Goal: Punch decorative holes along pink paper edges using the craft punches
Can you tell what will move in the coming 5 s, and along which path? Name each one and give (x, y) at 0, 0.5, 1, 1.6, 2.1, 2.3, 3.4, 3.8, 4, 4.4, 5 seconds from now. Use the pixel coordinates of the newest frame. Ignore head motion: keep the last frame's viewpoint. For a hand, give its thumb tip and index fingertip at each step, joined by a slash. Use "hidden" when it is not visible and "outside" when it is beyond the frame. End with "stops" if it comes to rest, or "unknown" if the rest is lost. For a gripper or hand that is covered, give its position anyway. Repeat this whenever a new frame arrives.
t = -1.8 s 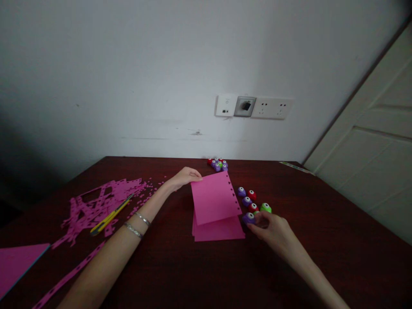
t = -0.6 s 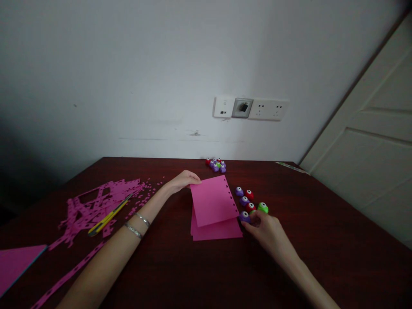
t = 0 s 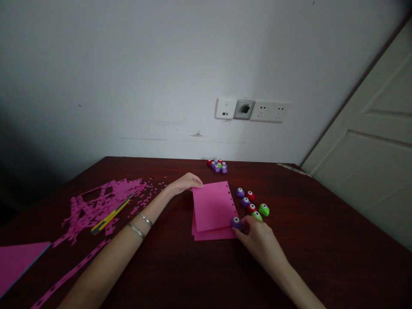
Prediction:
purple craft punch: (236, 223) (235, 225) (233, 225) (233, 226) (233, 228) (233, 228) (233, 228) (234, 227) (234, 227) (235, 227) (244, 229)
left hand: (203, 187)/(204, 188) (218, 216)/(221, 194) (216, 223)/(221, 200) (218, 217)/(224, 197) (228, 200)/(221, 208) (234, 213)/(223, 223) (243, 225)/(225, 231) (230, 211)/(218, 212) (222, 212)/(214, 209) (220, 216)/(214, 210) (220, 217)/(215, 210)
right hand: (237, 228)/(240, 229) (237, 233)/(240, 233) (237, 232)/(238, 234) (237, 230)/(241, 234) (234, 217)/(242, 232) (231, 220)/(242, 233) (229, 223)/(242, 231) (229, 221)/(246, 234) (230, 221)/(243, 234) (234, 229)/(244, 231) (243, 231)/(255, 238)

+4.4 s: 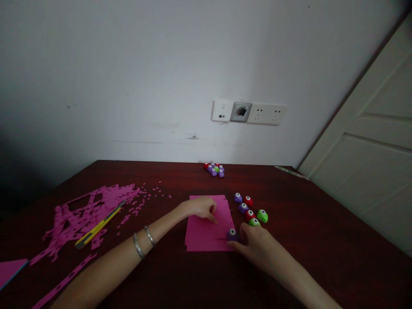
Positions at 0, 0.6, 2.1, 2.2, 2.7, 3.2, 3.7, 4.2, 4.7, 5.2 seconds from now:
purple craft punch: (232, 236) (242, 238) (264, 242) stops
purple craft punch: (214, 173) (214, 173) (214, 173) (214, 173) (214, 173) (214, 173) (213, 172) (213, 172) (207, 177) (207, 187)
left hand: (217, 224)/(211, 218) (217, 225)/(211, 218) (217, 225)/(211, 218) (217, 225)/(211, 218) (211, 196)/(210, 196) (214, 177)/(209, 172) (214, 176)/(211, 173) (214, 176)/(211, 175) (208, 182)/(206, 178) (207, 194)/(205, 188)
right hand: (231, 240)/(242, 241) (241, 242)/(253, 250) (270, 217)/(280, 230) (274, 208)/(281, 221) (271, 213)/(274, 220) (271, 212)/(275, 220) stops

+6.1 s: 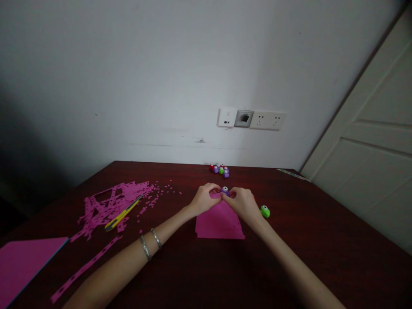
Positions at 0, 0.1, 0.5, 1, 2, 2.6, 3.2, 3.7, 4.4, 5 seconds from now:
pink paper sheet with punched edge: (218, 211) (218, 211) (218, 211) (218, 211) (216, 210) (218, 204) (219, 202) (220, 203) (221, 204) (219, 212)
purple craft punch: (225, 191) (225, 192) (237, 208) (238, 221) (239, 223) (245, 221) (246, 220) (246, 221) (246, 222) (236, 227)
left hand: (221, 197)/(222, 191) (222, 198)/(223, 191) (209, 204)/(209, 194) (205, 206)/(202, 193) (205, 200)/(206, 191) (203, 189)/(203, 191) (203, 188)/(203, 190) (204, 189)/(204, 191) (205, 190)/(205, 192) (206, 192)/(205, 193)
right hand: (224, 193)/(228, 199) (225, 193)/(229, 199) (236, 211)/(240, 216) (238, 226)/(239, 229) (239, 227)/(243, 233) (245, 226)/(248, 230) (245, 224)/(250, 231) (244, 224)/(251, 232) (244, 225)/(250, 233) (235, 229)/(241, 236)

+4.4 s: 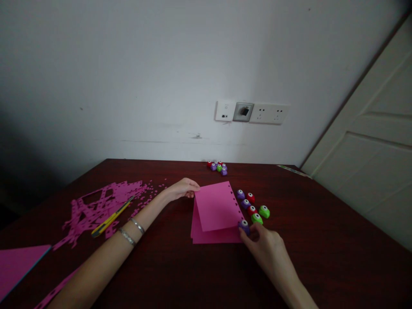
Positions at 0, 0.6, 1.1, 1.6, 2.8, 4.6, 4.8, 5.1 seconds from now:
pink paper sheet with punched edge: (218, 206) (216, 213) (216, 215) hidden (214, 216) stops
purple craft punch: (244, 227) (234, 232) (234, 232) (232, 233) (232, 236) stops
left hand: (201, 191)/(201, 192) (202, 193)/(201, 194) (219, 232)/(223, 203) unknown
right hand: (242, 229)/(248, 238) (233, 234)/(239, 240) (236, 240)/(240, 242) (234, 241)/(237, 244) (233, 225)/(244, 241) (223, 227)/(240, 244) (224, 228)/(240, 246) (229, 228)/(240, 242)

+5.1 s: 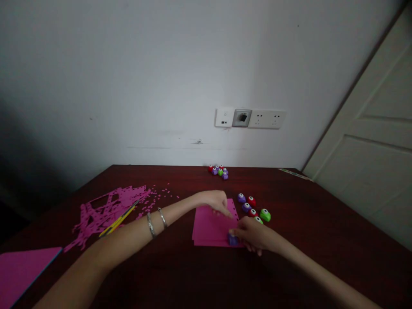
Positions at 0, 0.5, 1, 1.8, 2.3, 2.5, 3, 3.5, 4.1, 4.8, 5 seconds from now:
purple craft punch: (233, 239) (232, 241) (232, 237) (258, 218) (273, 224) (272, 225) stops
left hand: (232, 222)/(221, 218) (222, 223)/(219, 214) (223, 223)/(220, 213) (224, 223)/(220, 212) (224, 223)/(221, 213) (224, 223)/(221, 212) (224, 224)/(221, 213) (222, 223)/(221, 213) (213, 187)/(212, 188) (212, 169)/(210, 171) (213, 169)/(211, 171)
right hand: (229, 230)/(241, 244) (228, 230)/(239, 237) (228, 240)/(237, 245) (253, 220)/(261, 229) (269, 225)/(278, 236) (269, 228)/(279, 237) (271, 216)/(279, 226) (239, 236)/(230, 238) (241, 237)/(228, 235) (243, 239)/(228, 232) (244, 240)/(227, 233)

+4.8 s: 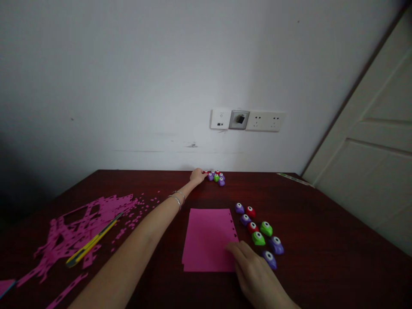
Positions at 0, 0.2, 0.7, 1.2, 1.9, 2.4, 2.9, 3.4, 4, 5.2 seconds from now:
red craft punch: (205, 174) (206, 174) (204, 173) (202, 175) (206, 210) (211, 218) (216, 223) (228, 250) (226, 253) (225, 255)
left hand: (208, 175)/(205, 177) (209, 175)/(207, 177) (208, 174)/(205, 177) (204, 176)/(202, 176) (210, 211)/(209, 208) (213, 219)/(212, 217) (215, 220)/(213, 218) (191, 213)/(191, 212) (196, 217)/(197, 213) (199, 209)/(203, 209)
right hand: (243, 264)/(225, 255) (244, 265)/(224, 256) (241, 263)/(225, 255) (237, 260)/(225, 253) (220, 234)/(224, 222) (211, 222)/(215, 216) (215, 221)/(217, 222) (230, 251)/(233, 252) (228, 255)/(231, 257) (228, 258)/(232, 259)

